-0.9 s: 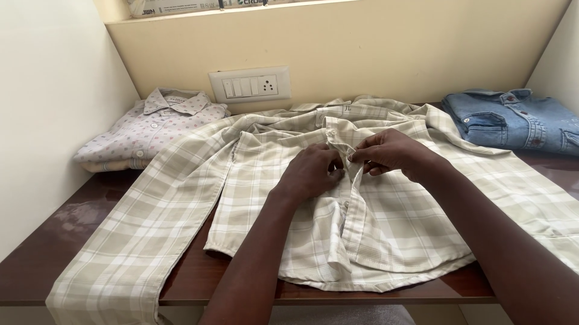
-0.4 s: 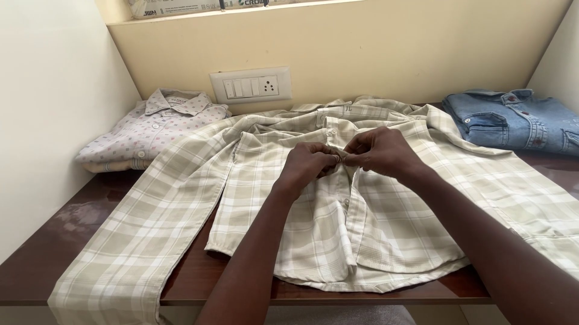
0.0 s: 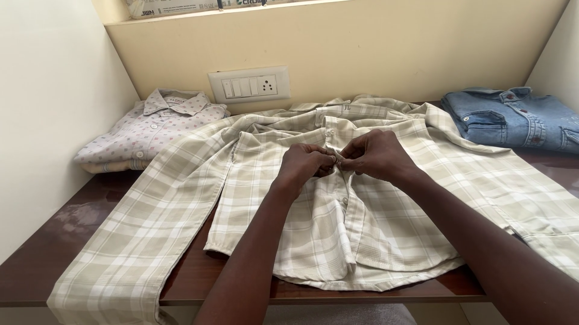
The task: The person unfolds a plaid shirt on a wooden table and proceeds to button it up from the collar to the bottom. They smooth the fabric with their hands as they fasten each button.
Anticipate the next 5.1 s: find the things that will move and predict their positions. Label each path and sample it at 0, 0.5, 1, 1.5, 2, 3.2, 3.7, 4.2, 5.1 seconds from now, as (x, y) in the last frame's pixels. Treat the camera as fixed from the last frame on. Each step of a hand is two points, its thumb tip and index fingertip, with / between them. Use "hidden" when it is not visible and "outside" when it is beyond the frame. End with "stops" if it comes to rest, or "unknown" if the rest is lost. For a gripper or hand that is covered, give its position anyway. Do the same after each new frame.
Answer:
beige and white plaid shirt: (337, 180) (338, 179) (337, 180) (336, 180) (339, 180) (336, 186) (346, 193) (340, 187) (342, 169)
left hand: (331, 159)/(333, 158) (332, 160)/(334, 158) (330, 161)/(331, 158) (337, 164)/(320, 147) (330, 163)/(310, 146) (349, 223)/(327, 222) (351, 239)/(347, 220) (351, 239)/(339, 207) (343, 173)/(343, 166)
right hand: (340, 163)/(342, 158) (339, 165)/(340, 159) (341, 162)/(337, 159) (340, 168)/(338, 159) (341, 164)/(338, 161) (356, 210)/(360, 198) (370, 190)/(371, 180) (362, 208)/(362, 202) (348, 166)/(351, 164)

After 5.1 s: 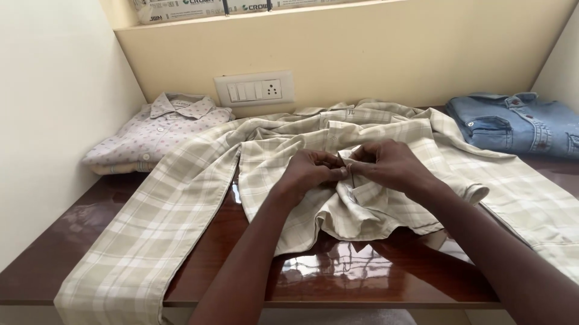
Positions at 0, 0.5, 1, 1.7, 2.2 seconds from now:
left hand: (344, 174)/(345, 167) (336, 168)/(333, 158) (336, 168)/(328, 155) (336, 167)/(320, 152) (331, 165)/(310, 150)
right hand: (349, 166)/(353, 165) (348, 170)/(348, 161) (350, 169)/(343, 165) stops

